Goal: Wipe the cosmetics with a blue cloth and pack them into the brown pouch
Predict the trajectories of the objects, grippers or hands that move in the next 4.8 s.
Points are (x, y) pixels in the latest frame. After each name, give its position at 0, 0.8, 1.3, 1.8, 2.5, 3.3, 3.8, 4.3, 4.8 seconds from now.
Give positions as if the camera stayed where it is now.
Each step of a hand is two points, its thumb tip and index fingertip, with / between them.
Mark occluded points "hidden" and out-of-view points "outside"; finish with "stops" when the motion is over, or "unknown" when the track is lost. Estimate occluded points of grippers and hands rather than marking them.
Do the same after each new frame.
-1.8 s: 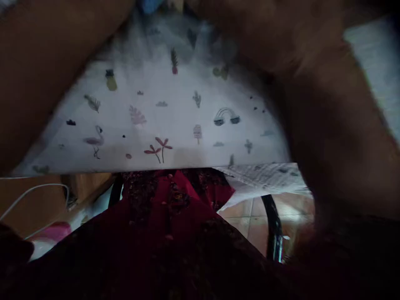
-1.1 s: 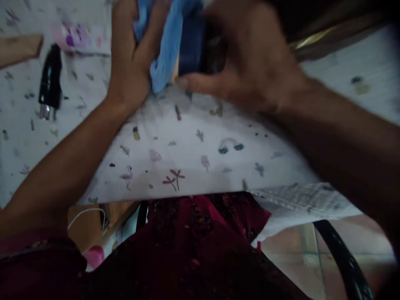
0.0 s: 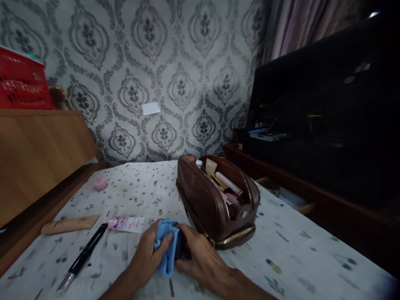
blue cloth: (166, 245) (157, 232) (163, 235) (162, 236) (159, 232) (158, 232) (159, 233) (159, 234) (151, 240)
cream jar with dark blue lid: (181, 245) (170, 240) (177, 236) (176, 236) (173, 237) (173, 235) (174, 239) (175, 237) (168, 238)
left hand: (172, 230)/(172, 237) (160, 218)/(158, 232) (165, 224)/(166, 232) (167, 224)/(164, 237) (161, 219)/(162, 236) (159, 217)/(157, 238) (161, 219)/(158, 237) (160, 222)/(160, 237) (168, 231)/(164, 234)
right hand: (177, 262)/(173, 239) (167, 256)/(168, 226) (168, 247)/(172, 227) (167, 251)/(172, 232) (164, 254)/(173, 220) (167, 248)/(173, 226) (164, 254)/(174, 228) (164, 253)/(175, 231) (163, 257)/(169, 227)

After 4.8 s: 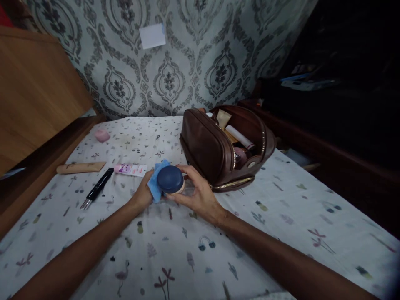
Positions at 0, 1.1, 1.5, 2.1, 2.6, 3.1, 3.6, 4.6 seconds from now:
blue cloth: (155, 182) (160, 181) (166, 177) (194, 160) (208, 125) (199, 123) (192, 127) (201, 122)
cream jar with dark blue lid: (171, 181) (175, 180) (179, 181) (200, 192) (326, 97) (250, 90) (224, 101) (205, 114)
left hand: (171, 176)/(167, 178) (170, 178)/(167, 177) (168, 177)/(171, 176) (194, 138)/(184, 162) (230, 110)/(224, 117) (231, 121)/(211, 130) (220, 121)/(203, 129) (221, 115)/(208, 121)
right hand: (166, 194)/(172, 172) (169, 190)/(175, 173) (170, 190)/(174, 176) (201, 235)/(196, 177) (314, 109)/(318, 88) (244, 92)/(252, 80) (219, 98)/(224, 106) (207, 128)/(202, 119)

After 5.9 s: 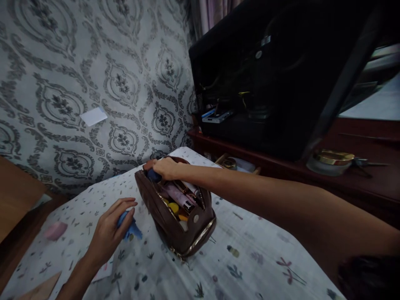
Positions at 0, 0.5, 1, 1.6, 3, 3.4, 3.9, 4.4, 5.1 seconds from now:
blue cloth: (129, 226) (129, 247) (129, 258) (126, 262) stops
left hand: (133, 211)/(137, 207) (132, 231)/(137, 227) (132, 241)/(138, 238) (127, 246)/(132, 245) (125, 248)/(129, 247) stops
right hand: (163, 181)/(156, 173) (155, 178)/(145, 175) (159, 172)/(147, 172) (163, 175)/(158, 173) (164, 182)/(158, 176) (159, 179)/(154, 169) (154, 181)/(144, 174) (158, 177)/(146, 174) (158, 180)/(144, 174)

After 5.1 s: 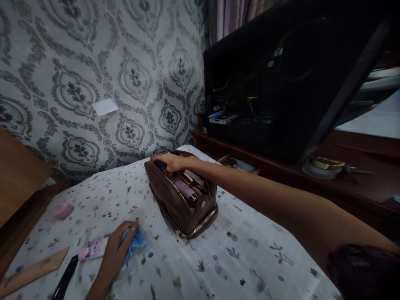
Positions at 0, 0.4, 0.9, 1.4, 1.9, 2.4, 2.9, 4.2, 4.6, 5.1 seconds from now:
blue cloth: (134, 242) (135, 240) (131, 239) (93, 229) (72, 219) (78, 222) (81, 225) (114, 226) (126, 225) (124, 248)
small round pink container: (62, 211) (62, 211) (62, 211) (62, 211) (75, 207) (86, 203) (83, 206) (127, 208) (132, 212) (142, 231)
left hand: (136, 226)/(138, 230) (135, 225)/(138, 230) (130, 225)/(135, 225) (86, 220)/(92, 214) (73, 205)/(65, 202) (89, 205)/(88, 197) (87, 204)/(81, 198) (127, 212)/(124, 205) (131, 206)/(131, 205) (134, 217)/(134, 225)
right hand: (166, 171)/(153, 165) (170, 157)/(165, 155) (134, 269)/(153, 275) (123, 260)/(139, 270) (131, 262)/(144, 271) (134, 262)/(144, 272) (136, 265)/(144, 274) (135, 265)/(144, 274) (144, 245)/(148, 253) (145, 243)/(144, 221)

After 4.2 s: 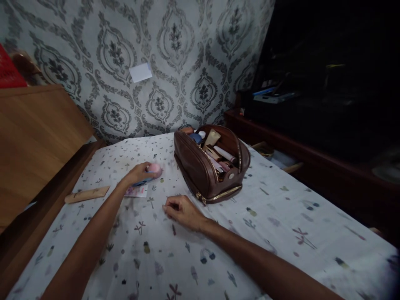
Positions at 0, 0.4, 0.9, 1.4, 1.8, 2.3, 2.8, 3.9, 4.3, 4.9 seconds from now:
blue cloth: (144, 180) (154, 181) (155, 194) (162, 201) (155, 208) (159, 207) (153, 200) (159, 208) stops
small round pink container: (154, 169) (160, 172) (169, 187) (169, 190) (166, 203) (166, 208) (162, 207) (165, 204) (165, 212) (164, 206)
left hand: (155, 172)/(152, 167) (160, 167)/(159, 167) (165, 174)/(163, 181) (168, 193)/(166, 183) (156, 185)/(161, 188) (163, 194)/(165, 188) (153, 184)/(158, 186) (157, 194)/(160, 191) (160, 189)/(161, 191) (158, 192)/(162, 192)
right hand: (163, 207)/(169, 215) (170, 197)/(172, 203) (170, 196)/(170, 181) (169, 201)/(170, 182) (165, 212)/(162, 195) (162, 226)/(161, 198) (162, 224)/(163, 195) (164, 218)/(167, 196) (163, 226)/(160, 199) (162, 216)/(164, 191)

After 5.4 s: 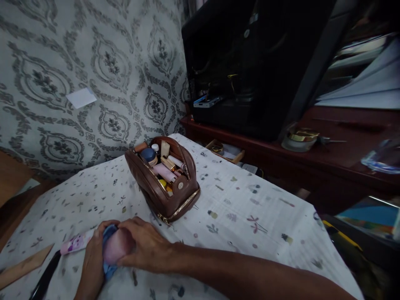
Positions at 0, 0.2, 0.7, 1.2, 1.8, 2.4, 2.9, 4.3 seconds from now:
blue cloth: (108, 250) (115, 263) (115, 264) (114, 262) (114, 258) (114, 257) (113, 258) (137, 183)
small round pink container: (118, 246) (121, 239) (120, 241) (120, 238) (125, 234) (126, 233) (128, 232) (146, 247)
left hand: (104, 227)/(116, 227) (111, 230)/(117, 223) (111, 229)/(118, 229) (111, 225)/(118, 229) (113, 223)/(119, 235) (112, 223)/(121, 233) (111, 222)/(121, 233) (150, 194)/(161, 180)
right hand: (112, 272)/(114, 229) (116, 259)/(115, 225) (118, 259)/(119, 229) (115, 259)/(119, 227) (122, 246)/(119, 223) (122, 244)/(119, 223) (125, 242)/(121, 222) (145, 254)/(143, 237)

